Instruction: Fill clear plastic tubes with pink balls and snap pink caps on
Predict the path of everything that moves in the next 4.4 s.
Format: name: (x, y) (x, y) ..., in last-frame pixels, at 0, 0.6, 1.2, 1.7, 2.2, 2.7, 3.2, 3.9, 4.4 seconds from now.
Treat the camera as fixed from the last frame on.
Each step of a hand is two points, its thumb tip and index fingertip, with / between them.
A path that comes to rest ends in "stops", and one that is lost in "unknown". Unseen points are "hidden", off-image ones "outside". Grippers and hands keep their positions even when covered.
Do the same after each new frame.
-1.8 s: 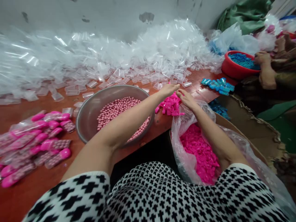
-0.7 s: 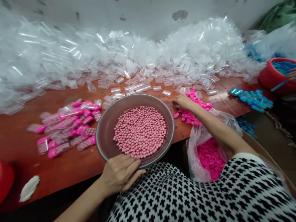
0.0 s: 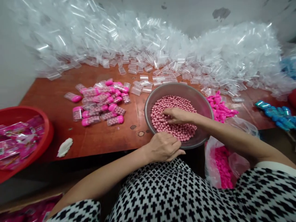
clear plastic tube: (166, 117) (179, 108) (184, 107) (190, 112) (186, 112) (182, 111) (171, 107) (178, 110) (179, 113)
pink cap: hidden hidden hidden hidden hidden (184, 115) (178, 107) (183, 109) (183, 113)
left hand: (185, 153)/(176, 148) (183, 112)/(182, 106) (184, 109)/(180, 103) (189, 114)/(187, 109) (187, 114)/(186, 107) (188, 114)/(187, 109) (181, 109)/(178, 106) (181, 112)/(184, 108) (183, 116)/(186, 113)
right hand: (168, 122)/(162, 120) (184, 112)/(180, 100) (222, 104)/(217, 100) (221, 126)/(218, 124) (221, 122)/(220, 119) (187, 114)/(185, 109) (177, 112)/(176, 101) (186, 113)/(179, 105) (187, 116)/(181, 109)

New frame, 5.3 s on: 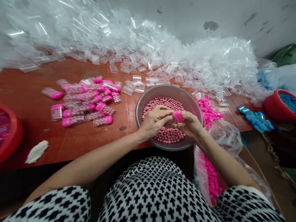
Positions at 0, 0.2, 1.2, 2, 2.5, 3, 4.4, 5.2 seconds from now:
clear plastic tube: (171, 117) (169, 115) hidden hidden hidden (117, 106) stops
pink cap: (178, 116) (177, 114) (124, 105) stops
clear plastic tube: hidden hidden hidden (162, 104) (154, 107) hidden (187, 116) (182, 112)
pink cap: hidden hidden hidden hidden hidden hidden (199, 113) (194, 107)
left hand: (172, 117)/(177, 114) (171, 115)/(177, 113) (135, 91)/(127, 90) (162, 109)/(161, 105) (156, 111)/(153, 109) (168, 113)/(166, 117) (185, 119)/(186, 117) (183, 117)/(184, 113)
right hand: (181, 114)/(175, 116) (179, 111)/(171, 113) (174, 109)/(171, 110) (192, 120)/(187, 119) (165, 127)/(153, 118) (209, 110)/(203, 107) (190, 117)/(194, 107) (191, 109)/(188, 103)

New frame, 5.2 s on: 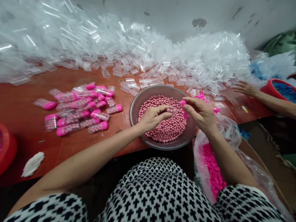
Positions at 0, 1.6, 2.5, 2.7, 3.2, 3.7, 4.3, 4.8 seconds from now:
clear plastic tube: (172, 110) (166, 113) (88, 92) (93, 92) (102, 93) (108, 93) stops
pink cap: (184, 104) (175, 113) (97, 91) (101, 92) (110, 93) (116, 94) stops
left hand: (175, 115)/(177, 111) (172, 117)/(175, 114) (92, 91)/(94, 90) (105, 85)/(102, 84) (115, 85)/(111, 81) (153, 109)/(153, 111) (187, 112)/(180, 109) (184, 113)/(181, 110)
right hand: (183, 107)/(179, 101) (179, 111)/(170, 115) (172, 103)/(167, 105) (171, 102)/(168, 104) (174, 99)/(171, 101) (206, 116)/(204, 115) (196, 116)/(194, 114) (197, 111)/(197, 110)

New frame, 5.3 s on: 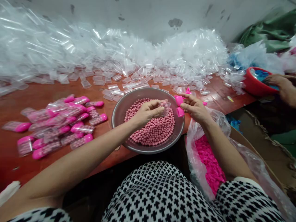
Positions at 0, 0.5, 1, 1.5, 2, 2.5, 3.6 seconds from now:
clear plastic tube: (164, 107) (155, 107) (158, 111) (153, 110) (153, 110) (151, 113) (151, 113)
pink cap: (179, 105) (175, 103) (166, 108) (162, 111) (165, 102) (157, 111) (158, 112)
left hand: (167, 109)/(167, 106) (158, 110)/(158, 104) (157, 115)/(159, 116) (152, 109)/(155, 106) (154, 113)/(157, 110) (154, 115)/(157, 114) (154, 116)/(158, 114)
right hand: (179, 105)/(178, 96) (174, 102)/(176, 94) (164, 109)/(161, 101) (159, 107)/(156, 103) (163, 106)/(158, 97) (158, 116)/(149, 110) (157, 112)/(154, 116)

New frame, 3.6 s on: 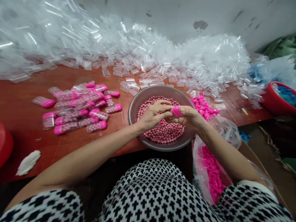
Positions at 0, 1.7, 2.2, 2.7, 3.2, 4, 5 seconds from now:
clear plastic tube: (168, 111) (111, 94) stops
pink cap: (177, 111) (119, 94) stops
pink cap: hidden (159, 113) (165, 104) (199, 98) (182, 100) (198, 97) (172, 107)
clear plastic tube: hidden (123, 75) (148, 90) (171, 104) (174, 108) (178, 108) (167, 111)
left hand: (174, 114)/(177, 113) (126, 75)/(124, 72) (149, 109)/(148, 112) (173, 107)/(172, 107) (181, 110)/(178, 106) (181, 113)/(179, 110) (172, 113)/(173, 114)
right hand: (179, 111)/(173, 114) (163, 115)/(163, 114) (166, 111)/(168, 112) (193, 105)/(192, 106) (182, 109)/(177, 100) (192, 105)/(192, 102) (175, 113)/(175, 113)

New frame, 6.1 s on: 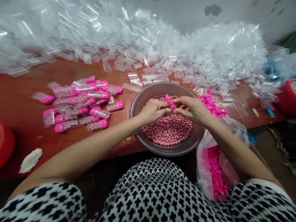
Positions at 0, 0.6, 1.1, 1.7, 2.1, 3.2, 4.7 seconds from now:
pink cap: (171, 104) (172, 98) (168, 96) (119, 90) (120, 90) stops
clear plastic tube: (168, 109) (166, 102) (164, 100) hidden hidden (114, 89) (114, 89)
pink cap: hidden hidden hidden hidden hidden (212, 119) (200, 106)
left hand: (172, 111)/(172, 114) (172, 105)/(172, 105) (171, 102)/(171, 101) (116, 86)/(122, 83) (127, 85)/(130, 84) (192, 107)/(185, 105) (186, 109)/(184, 105)
right hand: (173, 112)/(171, 102) (166, 114)/(171, 92) (163, 110)/(168, 89) (171, 107)/(171, 97) (172, 106)/(170, 98) (212, 114)/(211, 113) (202, 100)/(198, 100)

